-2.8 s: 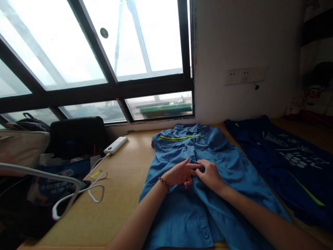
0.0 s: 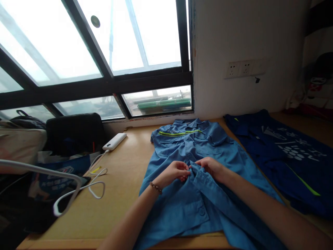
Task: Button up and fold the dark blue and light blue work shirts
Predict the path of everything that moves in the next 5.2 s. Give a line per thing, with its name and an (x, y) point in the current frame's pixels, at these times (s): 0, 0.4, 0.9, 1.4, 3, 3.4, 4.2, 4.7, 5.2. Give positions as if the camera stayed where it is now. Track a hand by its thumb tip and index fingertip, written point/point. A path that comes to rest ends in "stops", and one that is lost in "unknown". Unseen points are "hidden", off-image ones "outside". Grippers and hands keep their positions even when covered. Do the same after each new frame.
right hand: (200, 171)/(191, 170) (194, 169)/(190, 171) (191, 168)/(187, 168) (190, 169)/(186, 170) (190, 170)/(194, 171) (189, 167)/(194, 172) (187, 179)/(191, 175) (199, 204)/(195, 185) (216, 175)/(215, 171)

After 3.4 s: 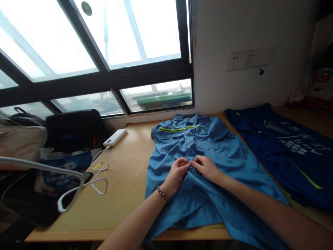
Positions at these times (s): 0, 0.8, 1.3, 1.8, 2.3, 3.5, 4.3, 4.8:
left hand: (191, 165)/(187, 162) (193, 168)/(193, 163) (197, 173)/(201, 169) (210, 202)/(212, 196) (211, 201)/(209, 196) (206, 186)/(203, 184) (203, 186)/(201, 181) (203, 188)/(200, 181)
right hand: (190, 163)/(195, 167) (188, 174)/(192, 171) (200, 198)/(196, 180) (218, 170)/(216, 166) (213, 166)/(213, 164) (204, 182)/(203, 182) (209, 174)/(206, 176) (202, 184)/(203, 184)

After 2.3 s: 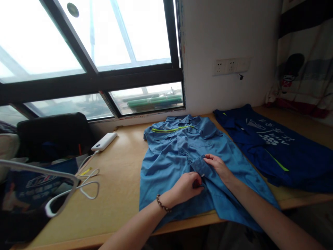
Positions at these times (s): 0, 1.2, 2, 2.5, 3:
left hand: (203, 190)/(201, 186) (198, 177)/(195, 177) (196, 177)/(194, 174) (195, 179)/(192, 174) (196, 172)/(190, 185)
right hand: (203, 159)/(203, 158) (196, 174)/(195, 174) (200, 166)/(197, 169) (194, 176)/(196, 176) (197, 176)/(196, 178)

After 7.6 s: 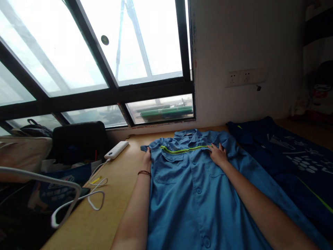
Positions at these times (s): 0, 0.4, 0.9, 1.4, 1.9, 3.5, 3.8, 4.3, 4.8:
light blue work shirt: (199, 186) (195, 186) (195, 187) (196, 187) (195, 185) (194, 179) (193, 179) (193, 181) (193, 182)
right hand: (210, 150)/(208, 145) (197, 160)/(193, 154) (197, 160)/(193, 154) (197, 160)/(193, 154) (192, 159)/(192, 149) (212, 146)/(212, 143) (214, 144)/(212, 145) (212, 139)/(211, 136) (210, 141)/(211, 143)

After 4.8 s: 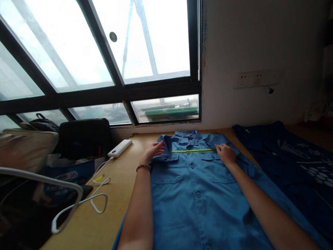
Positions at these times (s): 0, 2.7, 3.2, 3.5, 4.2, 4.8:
light blue work shirt: (198, 187) (195, 179) (194, 183) (196, 185) (193, 187) (195, 191)
left hand: (161, 142)/(162, 143) (155, 174)/(157, 166) (143, 195)/(147, 182) (146, 192)/(154, 182) (138, 211)/(142, 210) (134, 234)/(147, 213)
right hand: (217, 145)/(217, 147) (234, 175)/(227, 154) (256, 195)/(250, 191) (249, 198)/(233, 182) (252, 224)/(239, 198) (240, 211)/(241, 202)

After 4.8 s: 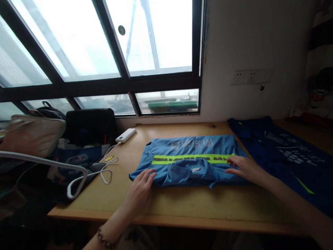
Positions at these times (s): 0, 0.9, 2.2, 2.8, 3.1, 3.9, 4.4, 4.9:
left hand: (147, 187)/(157, 175) (168, 163)/(167, 166) (180, 159)/(179, 152) (188, 151)/(185, 146) (167, 143)/(164, 139) (156, 140)/(152, 137) (171, 146)/(169, 141) (161, 145)/(158, 141)
right hand: (226, 172)/(227, 168) (185, 186)/(179, 186) (203, 158)/(201, 155) (192, 156)/(194, 149) (212, 141)/(214, 137) (220, 137)/(221, 135) (205, 145)/(205, 140) (222, 141)/(223, 137)

